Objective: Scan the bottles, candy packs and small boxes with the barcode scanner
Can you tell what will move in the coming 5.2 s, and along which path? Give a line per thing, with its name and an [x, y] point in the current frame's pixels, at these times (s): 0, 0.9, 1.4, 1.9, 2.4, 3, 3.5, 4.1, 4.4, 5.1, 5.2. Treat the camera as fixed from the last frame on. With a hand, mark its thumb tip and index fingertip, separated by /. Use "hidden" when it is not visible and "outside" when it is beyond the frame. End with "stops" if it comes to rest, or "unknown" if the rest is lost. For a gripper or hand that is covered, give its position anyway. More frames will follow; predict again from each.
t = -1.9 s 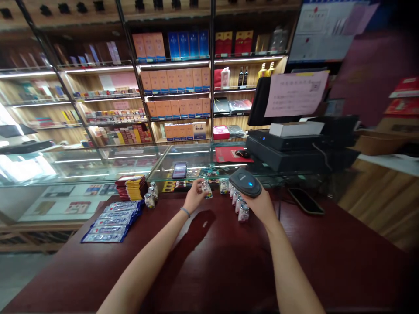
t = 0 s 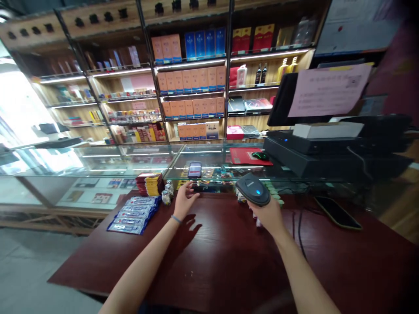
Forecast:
gray barcode scanner: [253, 190] [212, 215] [212, 217] [207, 229] [212, 221] [249, 194] [274, 187] [276, 188] [274, 189] [245, 197] [239, 199]
small clear bottle with silver cap: [166, 197] [167, 199] [174, 201] [176, 205] [171, 206] [206, 195] [242, 197] [244, 198] [244, 198] hidden hidden
left hand: [198, 194]/[192, 182] [172, 204]/[167, 191] [171, 201]/[169, 190] [173, 204]/[173, 191] [171, 204]/[171, 194] [206, 196]/[203, 183] [243, 204]/[244, 191] [243, 206]/[246, 193] [243, 206]/[241, 189] [174, 192]/[167, 185] [172, 193]/[165, 185]
right hand: [247, 199]/[250, 190] [216, 222]/[214, 217] [218, 223]/[212, 211] [217, 235]/[210, 227] [220, 228]/[213, 216] [247, 204]/[249, 189] [268, 198]/[272, 185] [269, 198]/[274, 186] [267, 198]/[272, 185] [238, 204]/[242, 194] [233, 207]/[237, 193]

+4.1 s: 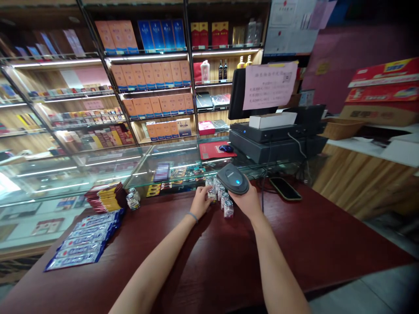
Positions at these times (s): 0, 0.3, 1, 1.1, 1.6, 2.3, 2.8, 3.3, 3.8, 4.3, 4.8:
gray barcode scanner: [233, 179] [232, 179] [208, 192] [202, 196] [184, 215] [177, 225] [178, 226] [188, 210] [214, 188] [234, 180] [234, 179]
small clear bottle with silver cap: [133, 201] [133, 201] [132, 201] [132, 201] [137, 200] [150, 206] [152, 207] [152, 204] [182, 197] [212, 201] [213, 201]
left hand: [211, 200]/[213, 187] [211, 200]/[207, 184] [136, 202]/[127, 195] [133, 203]/[124, 196] [141, 207]/[133, 194] [137, 205]/[140, 192] [140, 207]/[142, 193] [143, 205]/[143, 193] [181, 201]/[177, 189] [214, 205]/[211, 194] [215, 207]/[213, 196]
right hand: [228, 189]/[232, 177] [227, 190]/[231, 176] [201, 201]/[205, 190] [197, 205]/[200, 190] [185, 223]/[182, 213] [186, 232]/[177, 213] [186, 233]/[177, 219] [190, 218]/[189, 205] [210, 198]/[213, 185] [227, 190]/[232, 179] [228, 190]/[233, 177]

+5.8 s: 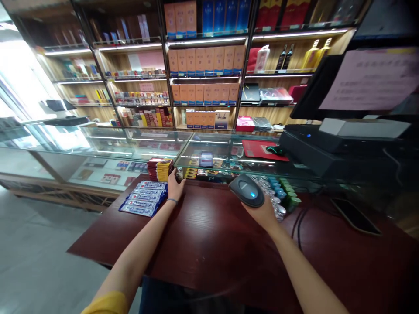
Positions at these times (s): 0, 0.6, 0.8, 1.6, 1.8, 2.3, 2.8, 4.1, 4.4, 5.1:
gray barcode scanner: [247, 191] [227, 201] [228, 200] [225, 210] [224, 213] [231, 206] [257, 195] [319, 188] [315, 188] [264, 183]
small clear bottle with silver cap: [179, 175] [181, 175] [182, 175] [191, 188] [191, 187] [190, 185] [196, 181] [262, 210] [263, 210] [262, 214]
left hand: [185, 179]/[176, 168] [184, 179]/[181, 170] [183, 177]/[181, 171] [189, 184]/[188, 176] unknown
right hand: [241, 198]/[245, 186] [226, 210]/[225, 199] [227, 209]/[227, 197] [232, 219]/[227, 204] [233, 222]/[226, 211] [236, 215]/[232, 201] [252, 205]/[257, 189] [306, 195]/[308, 187] [300, 194]/[302, 195] [253, 191]/[255, 189]

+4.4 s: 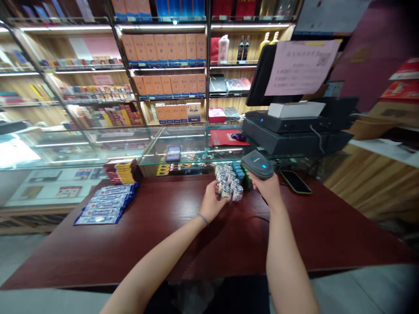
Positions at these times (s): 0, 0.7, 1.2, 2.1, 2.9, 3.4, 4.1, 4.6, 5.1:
gray barcode scanner: [258, 165] [216, 168] [186, 177] [190, 174] [177, 195] [192, 176] [239, 158] [247, 157] [237, 157]
red and yellow candy pack: [120, 163] [120, 163] [116, 165] [115, 167] [136, 182] [141, 180] [199, 178] [204, 175] [203, 174]
left hand: [228, 199]/[220, 183] [126, 189]/[123, 182] [111, 175]/[112, 165] [109, 173]/[108, 169] [134, 187]/[130, 183] [142, 185]/[139, 182] [200, 183]/[202, 182] [205, 181]/[209, 178] [199, 179]/[203, 173]
right hand: [248, 172]/[251, 173] [208, 177]/[211, 175] [180, 187]/[185, 187] [184, 184]/[188, 172] [181, 204]/[179, 195] [191, 186]/[192, 174] [230, 167]/[237, 172] [237, 166]/[243, 173] [227, 166]/[233, 173]

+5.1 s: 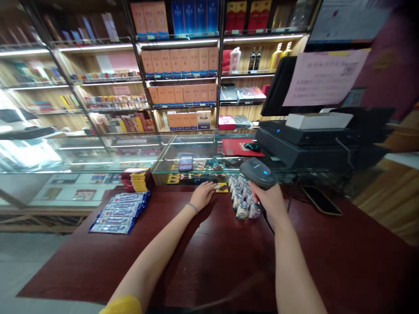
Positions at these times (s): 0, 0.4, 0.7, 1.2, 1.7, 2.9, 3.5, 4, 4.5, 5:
gray barcode scanner: [258, 173] [220, 181] [199, 192] [200, 193] [207, 191] [204, 191] [250, 176] [266, 174] [264, 174] [242, 177]
red and yellow candy pack: [135, 172] [135, 172] [137, 172] [135, 174] [153, 184] [166, 189] [202, 184] [217, 186] stops
left hand: [212, 191]/[217, 185] [157, 180]/[161, 173] [138, 180]/[141, 169] [133, 180]/[140, 173] [148, 189]/[145, 185] [166, 196]/[163, 191] [203, 189]/[205, 186] [221, 193]/[225, 191] [223, 192]/[225, 190] [189, 183]/[191, 176]
right hand: [248, 181]/[254, 189] [212, 190]/[216, 193] [193, 205]/[195, 195] [195, 204]/[198, 196] [201, 201]/[205, 198] [204, 203]/[205, 188] [243, 184]/[246, 181] [255, 182]/[261, 186] [253, 182]/[257, 181] [231, 184]/[236, 189]

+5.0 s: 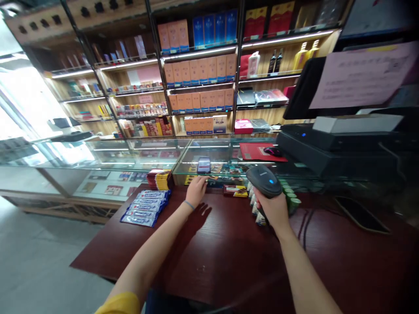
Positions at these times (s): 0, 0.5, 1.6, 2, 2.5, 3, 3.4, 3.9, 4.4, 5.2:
gray barcode scanner: [264, 181] [220, 193] [217, 201] [209, 209] [216, 199] [259, 182] [285, 181] [293, 182] [282, 181] hidden
red and yellow candy pack: [159, 173] [160, 173] [178, 187] [180, 188] [183, 187] [207, 182] [236, 188] stops
left hand: [209, 185]/[210, 178] [163, 181]/[166, 172] [175, 191]/[172, 190] [175, 193]/[173, 192] [182, 194]/[177, 190] [210, 187]/[208, 184] [238, 193]/[234, 193] [239, 196]/[238, 190] [233, 193]/[234, 188] [165, 183]/[166, 173]
right hand: [252, 187]/[258, 193] [215, 201]/[219, 192] [214, 210]/[217, 198] [210, 219]/[211, 208] [218, 211]/[219, 199] [251, 190]/[255, 184] [275, 188]/[280, 183] [281, 188]/[286, 186] [271, 187]/[273, 196] unknown

